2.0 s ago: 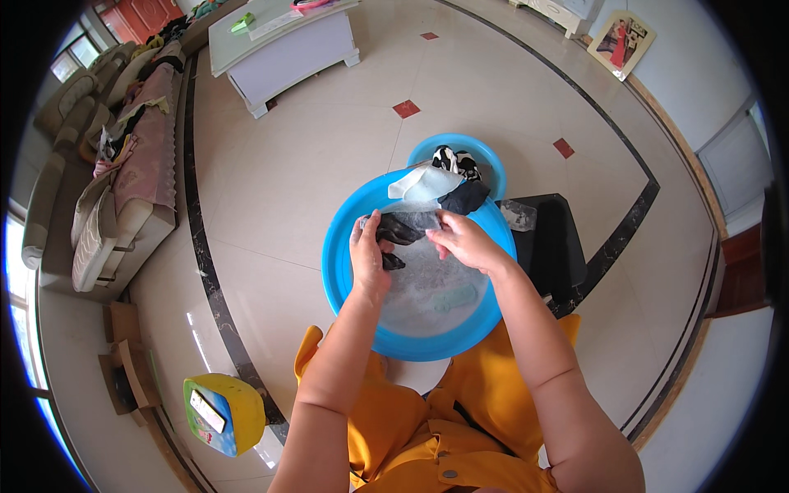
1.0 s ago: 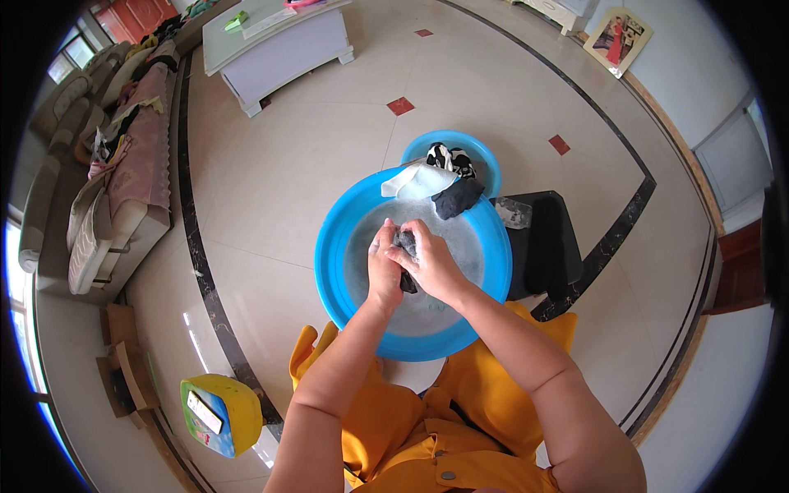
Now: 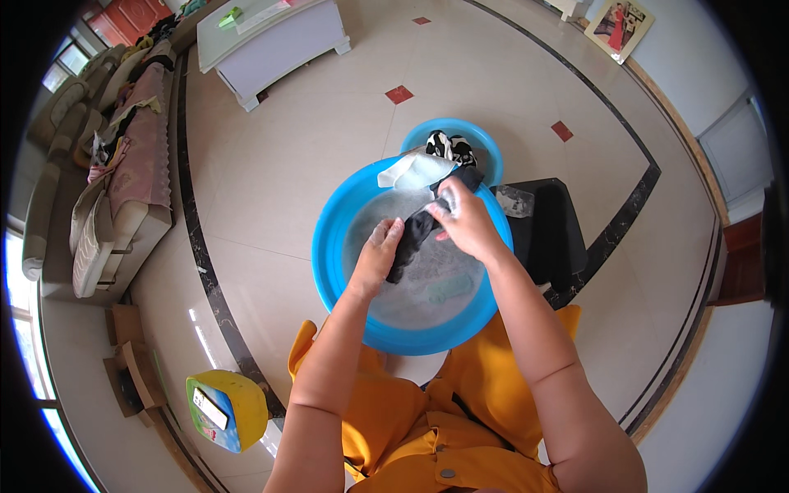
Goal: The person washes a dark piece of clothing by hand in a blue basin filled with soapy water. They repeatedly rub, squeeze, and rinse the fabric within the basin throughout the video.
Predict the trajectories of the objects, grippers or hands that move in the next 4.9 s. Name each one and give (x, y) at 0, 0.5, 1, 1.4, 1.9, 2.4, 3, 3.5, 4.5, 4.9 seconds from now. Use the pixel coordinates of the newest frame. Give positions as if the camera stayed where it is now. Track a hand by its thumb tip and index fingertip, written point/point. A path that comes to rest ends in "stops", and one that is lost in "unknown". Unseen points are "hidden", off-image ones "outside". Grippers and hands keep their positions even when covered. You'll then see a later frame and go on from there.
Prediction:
dark grey wet sock: (415, 232) (416, 242) (416, 252) (410, 244) (404, 233) (396, 222) (395, 228) (406, 223) (412, 243) (397, 240)
left hand: (399, 220)/(406, 225) (376, 218)/(396, 227) (402, 231)/(420, 230) (387, 227)/(402, 230) (403, 228)/(422, 228) (369, 205)/(369, 203) (378, 219)/(372, 196) (370, 206)/(384, 206) (385, 228)/(403, 227) (363, 212)/(381, 224)
right hand: (431, 207)/(440, 197) (381, 249)/(394, 239) (414, 221)/(419, 207) (383, 252)/(386, 242) (405, 228)/(411, 219) (423, 220)/(413, 204) (406, 223)/(404, 230) (424, 199)/(424, 201) (410, 212)/(417, 212) (404, 220)/(413, 217)

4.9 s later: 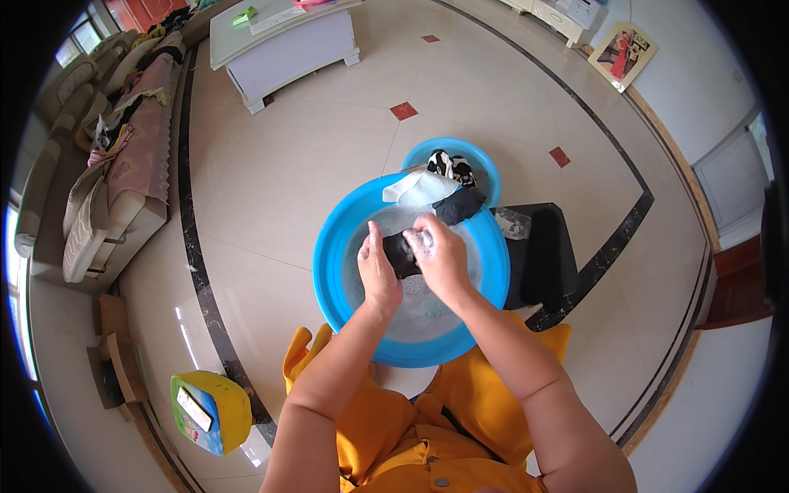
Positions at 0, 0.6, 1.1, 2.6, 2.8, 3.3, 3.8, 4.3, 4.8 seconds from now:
dark grey wet sock: (399, 254) (415, 261) hidden (417, 239) (409, 243) (413, 240) (417, 238) (401, 238) (403, 236)
left hand: (367, 224)/(384, 238) (401, 237)/(418, 255) (388, 230)/(402, 236) (391, 222)/(405, 224) (385, 222)/(394, 224) (395, 234)/(413, 235) (404, 230)/(406, 226) (377, 219)/(385, 212) (388, 225)/(404, 242)
right hand: (408, 235)/(417, 233) (414, 231)/(419, 227) (386, 258)/(394, 253) (426, 221)/(429, 218) (418, 229)/(424, 223) (406, 242)/(412, 241) (430, 217)/(430, 215) (414, 227)/(419, 225) (398, 249)/(410, 251)

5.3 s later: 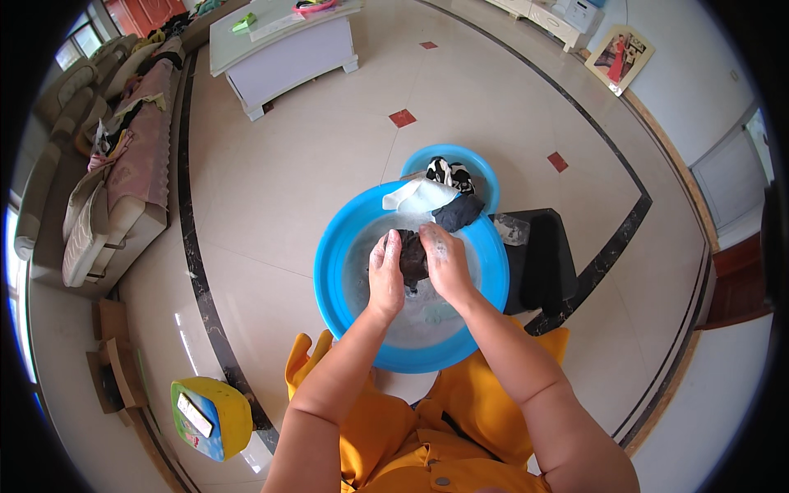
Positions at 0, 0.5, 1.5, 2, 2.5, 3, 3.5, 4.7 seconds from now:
dark grey wet sock: (412, 258) (406, 261) (418, 258) (400, 247) (418, 266) (412, 260) (402, 262) (414, 292)
left hand: (389, 230)/(407, 239) (386, 230)/(402, 231) (398, 228)/(409, 229) (386, 231)/(403, 242) (402, 235)/(421, 247) (392, 228)/(410, 236) (386, 225)/(397, 244) (400, 235)/(416, 245)
right hand: (420, 231)/(423, 238) (404, 248)/(415, 253) (420, 226)/(423, 235) (395, 257)/(406, 260) (416, 230)/(427, 237) (416, 230)/(417, 232) (402, 246)/(415, 252) (404, 244)/(416, 252)

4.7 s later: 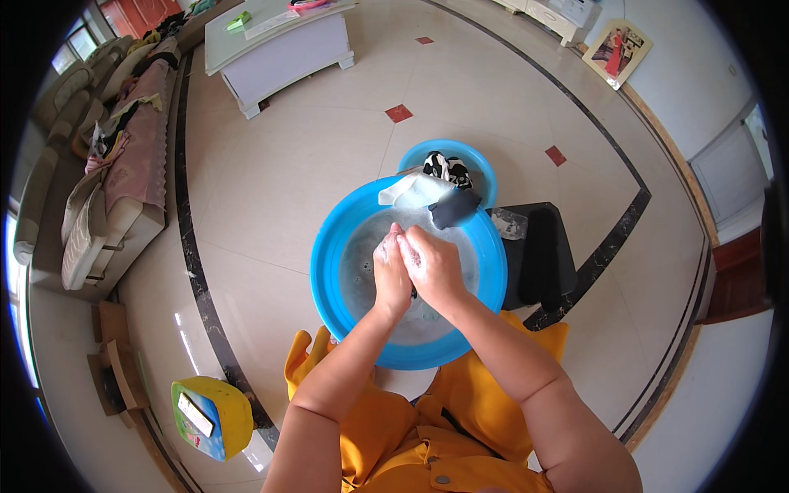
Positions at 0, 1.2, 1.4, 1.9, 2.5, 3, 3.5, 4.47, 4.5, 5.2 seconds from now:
dark grey wet sock: (412, 288) (403, 264) (403, 280) (419, 261) (428, 235) (413, 229) (416, 235) (421, 247) (422, 246) (423, 229)
left hand: (397, 231)/(413, 241) (383, 219)/(404, 231) (384, 225)/(401, 236) (400, 231)/(421, 248) (420, 237)/(411, 224) (397, 223)/(401, 227) (395, 223)/(410, 239) (398, 225)/(406, 229) (397, 225)/(403, 228) (401, 221)/(417, 231)
right hand: (401, 240)/(413, 247) (395, 246)/(408, 246) (392, 248)/(404, 251) (417, 219)/(420, 215) (436, 210)/(427, 201) (434, 214)/(436, 212) (398, 244)/(411, 250) (405, 235)/(417, 229) (402, 239)/(415, 229) (447, 200)/(443, 202)

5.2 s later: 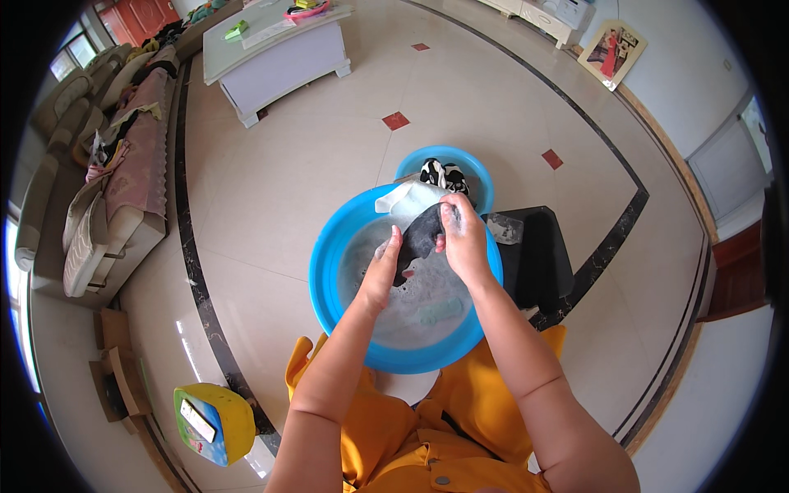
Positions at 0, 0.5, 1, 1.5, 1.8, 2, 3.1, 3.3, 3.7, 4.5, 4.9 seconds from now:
dark grey wet sock: (419, 235) (386, 253) (390, 252) (404, 249) (418, 238) (399, 254) (393, 247) (394, 247) (412, 269) (425, 226) (422, 225)
left hand: (397, 228)/(413, 238) (359, 226)/(384, 235) (372, 228)/(388, 240) (378, 228)/(397, 240) (393, 232)/(402, 241) (374, 231)/(396, 240) (383, 238)/(398, 247) (382, 240)/(397, 246) (399, 241)/(415, 244) (415, 242)/(405, 227) (393, 228)/(396, 222)
right hand: (441, 207)/(438, 208) (374, 269)/(396, 246) (386, 260)/(392, 251) (417, 223)/(420, 233) (432, 208)/(432, 222) (402, 237)/(416, 241) (383, 261)/(395, 265) (381, 263)/(392, 266) (410, 232)/(421, 241) (446, 211)/(449, 201) (445, 213)/(440, 203)

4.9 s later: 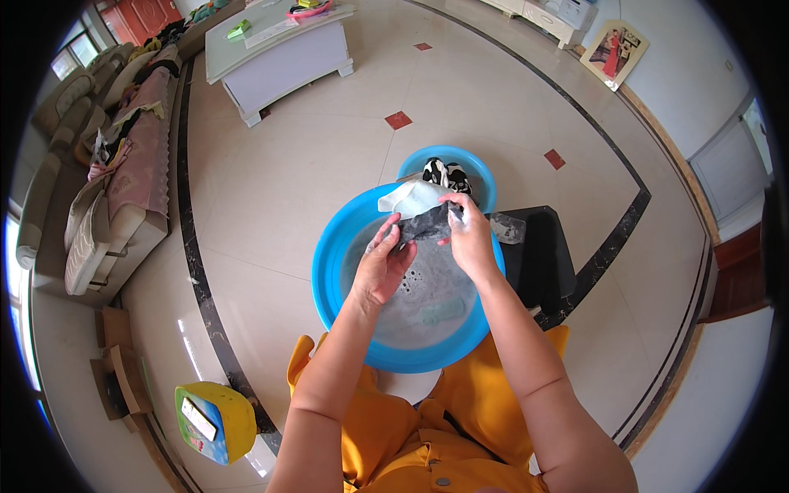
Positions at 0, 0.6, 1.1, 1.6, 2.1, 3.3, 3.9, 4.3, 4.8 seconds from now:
dark grey wet sock: (424, 224) (405, 255) (417, 238) (422, 229) (405, 244) (412, 260) (405, 231) (408, 233) (417, 245)
left hand: (395, 228)/(399, 222) (394, 240)/(410, 238) (392, 234)/(401, 240) (391, 230)/(393, 224) (377, 222)/(387, 222) (392, 237)/(408, 237) (386, 225)/(399, 225) stops
right hand: (447, 212)/(443, 202) (396, 252)/(411, 250) (437, 215)/(437, 215) (450, 204)/(448, 203) (413, 234)/(419, 233) (406, 243)/(413, 242) (409, 241)/(414, 220) (422, 226)/(419, 225) (435, 215)/(433, 216)

